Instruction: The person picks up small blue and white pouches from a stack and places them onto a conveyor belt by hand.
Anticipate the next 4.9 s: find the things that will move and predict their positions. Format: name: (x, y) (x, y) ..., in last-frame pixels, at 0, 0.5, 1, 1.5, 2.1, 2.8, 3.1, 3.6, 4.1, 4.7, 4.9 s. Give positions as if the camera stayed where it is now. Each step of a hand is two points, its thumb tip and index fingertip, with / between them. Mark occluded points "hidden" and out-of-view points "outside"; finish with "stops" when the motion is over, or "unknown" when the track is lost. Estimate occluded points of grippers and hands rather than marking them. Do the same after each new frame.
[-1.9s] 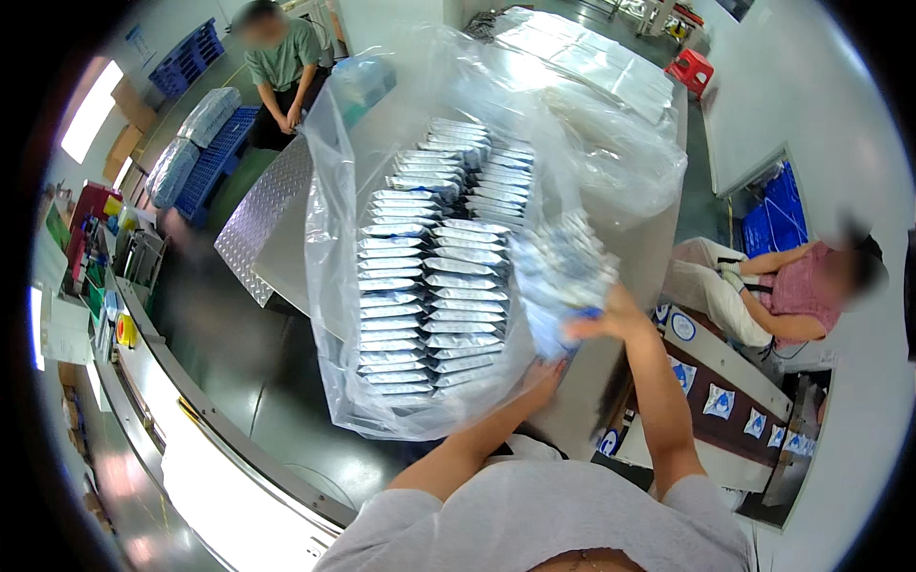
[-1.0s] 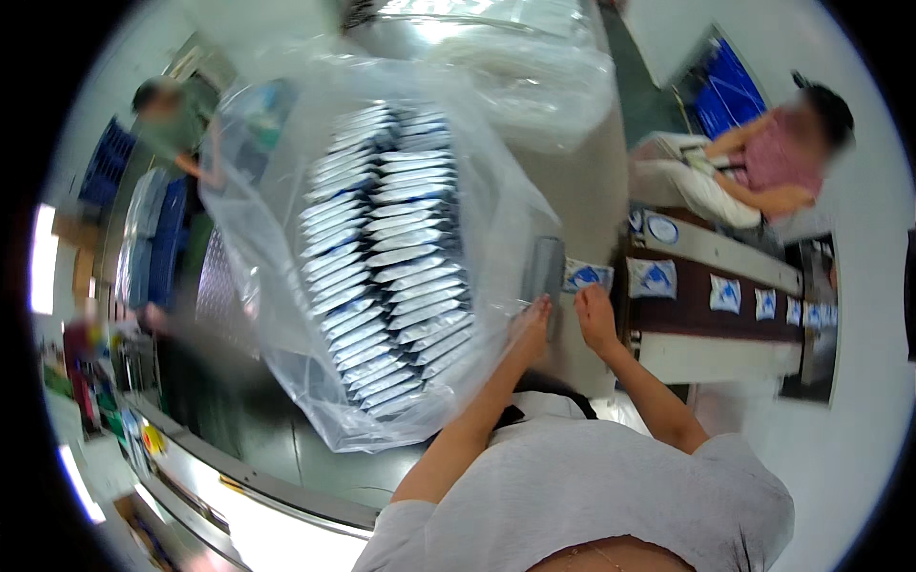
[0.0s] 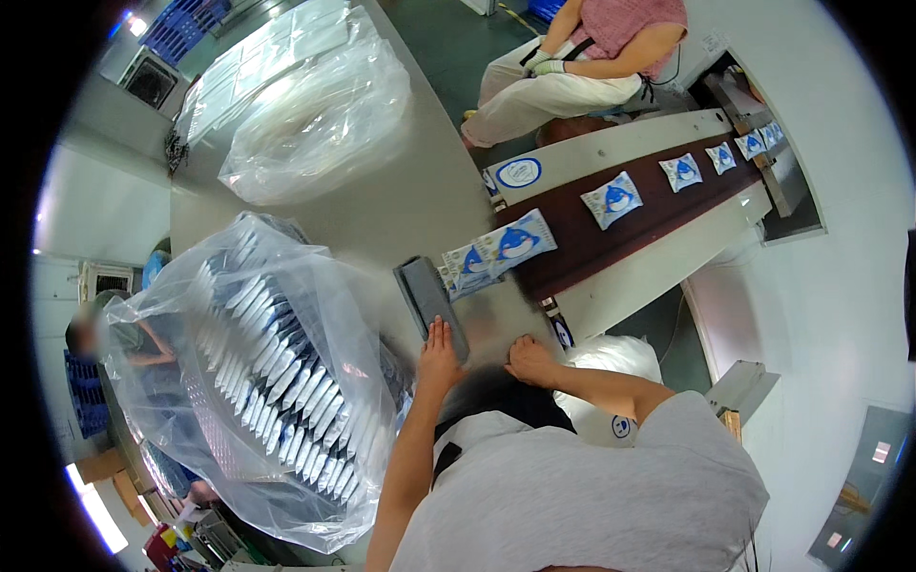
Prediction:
large clear plastic bag: (261, 375) (261, 375) (261, 375) (261, 375) (261, 375) (260, 336) (258, 355) (250, 375) stops
gray rectangular block: (431, 306) (432, 306) (430, 306) (431, 301) (414, 326) (414, 326) (414, 326) (414, 326) (428, 304) stops
stack of blue and white pouches: (474, 266) (474, 266) (474, 266) (488, 297) (485, 300) (252, 250) (253, 257) hidden hidden hidden hidden
left hand: (463, 366)/(446, 321) (457, 368)/(446, 323) (459, 369)/(447, 324) (463, 361)/(447, 319) (249, 440)/(209, 404) (117, 229)/(120, 232) (129, 258)/(126, 243) (478, 401)/(495, 385) (470, 358)/(455, 334) (468, 367)/(454, 335) (469, 367)/(455, 334)
right hand: (508, 370)/(520, 354) (560, 215)/(555, 206) (572, 211)/(566, 196) (492, 310)/(490, 275) (509, 324)/(484, 280) (270, 278)/(249, 237) (255, 285)/(243, 240) (499, 323)/(509, 321) (509, 353)/(516, 344) (618, 200)/(612, 189) (570, 214)/(562, 199)

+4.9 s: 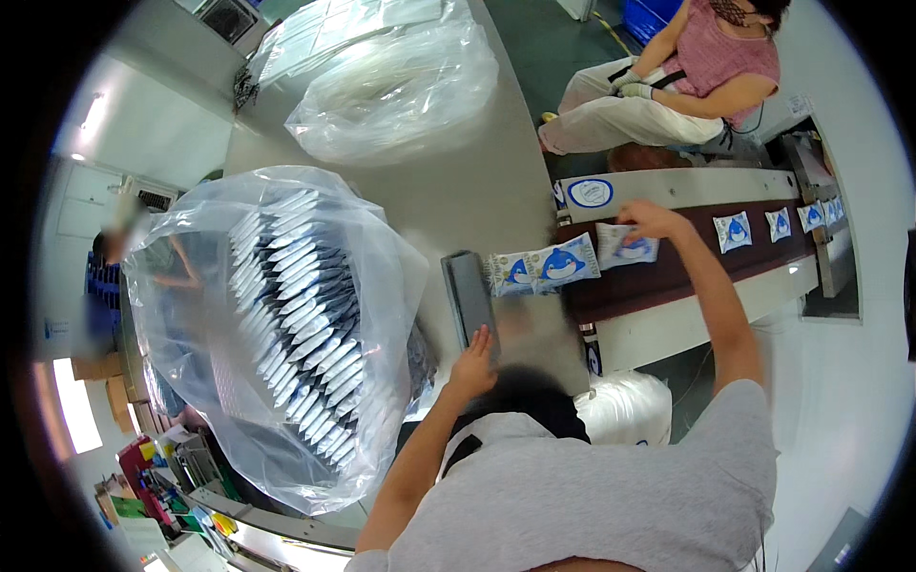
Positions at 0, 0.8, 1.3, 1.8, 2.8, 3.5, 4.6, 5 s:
large clear plastic bag: (275, 332) (275, 332) (303, 302) (294, 292) (305, 310) (276, 324) stops
stack of blue and white pouches: (527, 270) (544, 341) (300, 289) (292, 169) hidden hidden hidden hidden
stack of blue and white pouches: hidden hidden hidden hidden (522, 270) (522, 270) (523, 308) (540, 321)
left hand: (493, 369)/(488, 334) (486, 433)/(497, 407) (205, 162)/(209, 149) (187, 142)/(190, 139) (280, 471)/(243, 459) (492, 369)/(490, 346) (490, 380)/(494, 345) (435, 462)/(424, 437)
right hand: (628, 245)/(623, 228) (559, 357)/(563, 314) (321, 317)/(302, 251) (309, 190)/(286, 161) (489, 310)/(489, 311) (554, 327)/(556, 320) (528, 332)/(531, 283) (543, 338)/(557, 295)

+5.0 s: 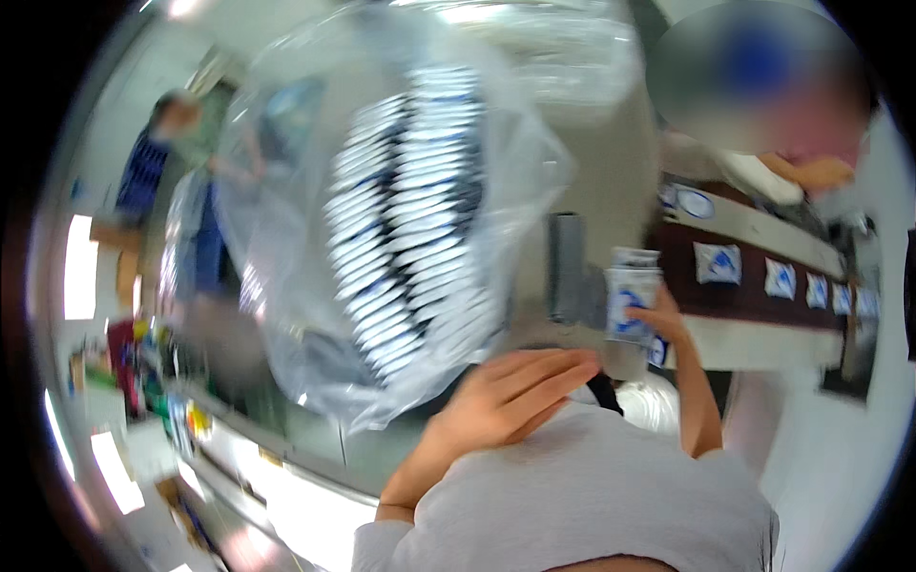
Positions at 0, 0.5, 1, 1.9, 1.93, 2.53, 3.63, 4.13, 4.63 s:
large clear plastic bag: (389, 214) (382, 236) (380, 225) (380, 225) (380, 225) (380, 225) (380, 225) (380, 233) (382, 221)
gray rectangular block: (567, 267) (567, 267) (567, 267) (560, 266) (559, 265) (564, 263) (556, 284) stops
stack of blue and white pouches: (633, 296) (338, 321) (366, 369) hidden hidden hidden hidden hidden hidden
stack of blue and white pouches: hidden hidden (612, 248) (612, 248) (612, 248) (612, 248) (606, 297) (312, 298) (279, 371)
left hand: (554, 388)/(564, 354) (305, 377)/(306, 389) (381, 437)/(349, 417) (543, 333)/(554, 302) (545, 334)/(555, 301) (546, 331)/(553, 301) (567, 338)/(576, 310) (264, 336)/(248, 323) (306, 386)/(266, 358)
right hand: (628, 314)/(646, 281) (385, 338)/(351, 281) (399, 363)/(378, 331) (589, 345)/(596, 340) (588, 346)/(595, 341) (752, 272)/(753, 256) (616, 324)/(629, 282) (416, 294)/(380, 210) (422, 284)/(414, 248)

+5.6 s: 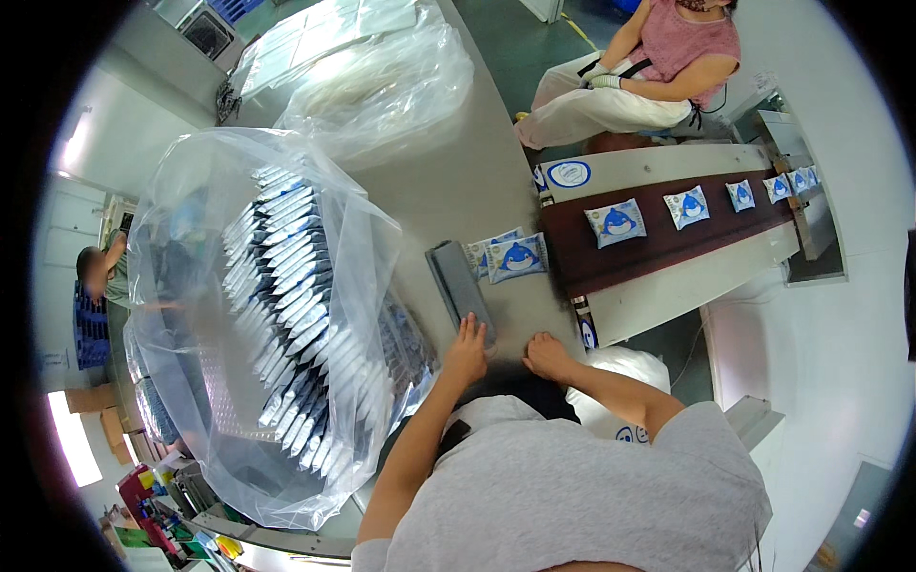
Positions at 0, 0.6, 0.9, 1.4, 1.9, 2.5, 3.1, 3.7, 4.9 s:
large clear plastic bag: (265, 326) (265, 326) (265, 326) (265, 326) (265, 326) (265, 326) (277, 325) (259, 351) (267, 332)
stack of blue and white pouches: (508, 256) (508, 256) (508, 256) (508, 256) (510, 318) (289, 367) (227, 418) (234, 396) (252, 372)
left hand: (482, 353)/(481, 325) (478, 361)/(478, 326) (480, 357)/(480, 327) (477, 360)/(479, 330) (484, 357)/(485, 325) (448, 422)/(443, 404) (274, 371)/(269, 359) (248, 382)/(241, 369) (258, 390)/(250, 370)
right hand: (525, 363)/(535, 350) (521, 331)/(525, 326) (642, 195)/(635, 184) (560, 242)/(542, 224) (549, 332)/(527, 290) (426, 312)/(409, 243) (260, 370)/(243, 347) (265, 355)/(260, 331) (257, 377)/(254, 348)

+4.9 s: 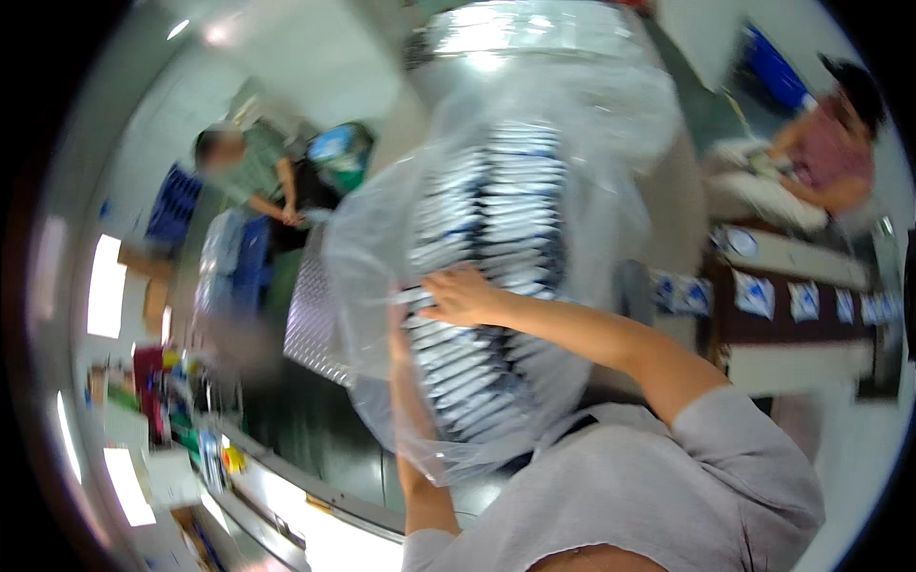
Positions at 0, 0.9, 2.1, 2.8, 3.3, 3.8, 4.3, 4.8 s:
gray rectangular block: (634, 293) (634, 293) (634, 293) (634, 293) (633, 312) (641, 314) stops
stack of blue and white pouches: (678, 293) (680, 294) (655, 375) (658, 388) (664, 387) (712, 353) (428, 242) hidden
left hand: (415, 326)/(406, 303) (666, 361)/(664, 357) (661, 399)/(657, 349) (652, 418)/(655, 360) (631, 364)/(641, 323) (665, 426)/(678, 384) (332, 290)/(300, 252) (663, 379)/(662, 370)
right hand: (425, 312)/(429, 283) (710, 300)/(697, 277) (658, 383)/(674, 347) (654, 416)/(677, 370) (665, 411)/(681, 373) (719, 383)/(710, 322) (451, 270)/(416, 217) (607, 308)/(603, 291)

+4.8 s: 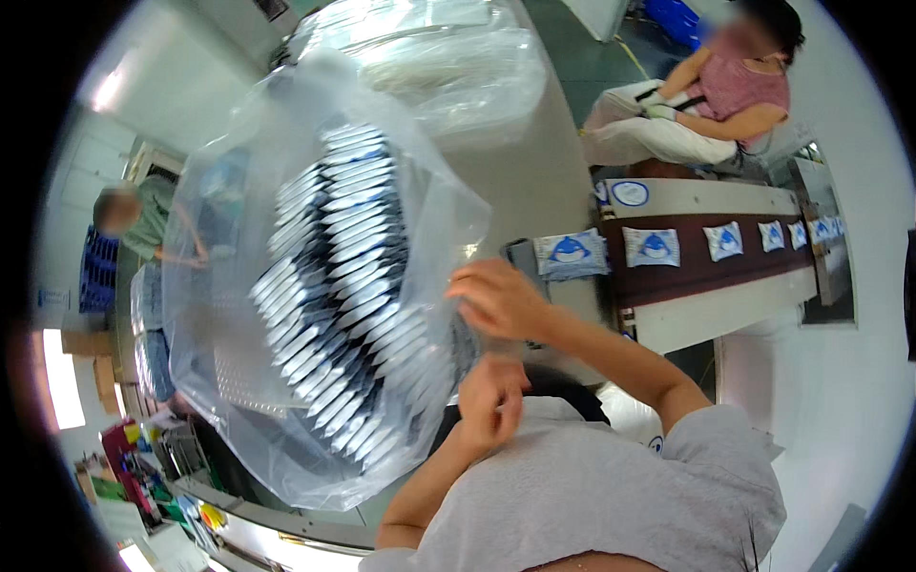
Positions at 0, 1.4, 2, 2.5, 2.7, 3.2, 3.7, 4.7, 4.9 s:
stack of blue and white pouches: (570, 255) (543, 355) (415, 367) (356, 368) (304, 286) (285, 228) hidden hidden hidden
stack of blue and white pouches: hidden hidden (579, 260) (579, 260) (579, 260) (579, 260) (579, 260) (569, 338) (582, 354)
left hand: (530, 384)/(527, 375) (504, 347)/(529, 325) (373, 385)/(393, 334) (388, 401)/(359, 357) (317, 474)/(267, 394) (397, 505)/(395, 458) (572, 392)/(580, 378) (532, 350)/(542, 319) (534, 338)/(549, 312)
right hand: (464, 306)/(453, 290) (598, 282)/(604, 263) (508, 395)/(518, 364) (415, 407)/(376, 302) (348, 332)/(312, 228) (329, 235)/(276, 204) (589, 290)/(587, 278) (585, 364)/(583, 318) (587, 379)/(595, 334)

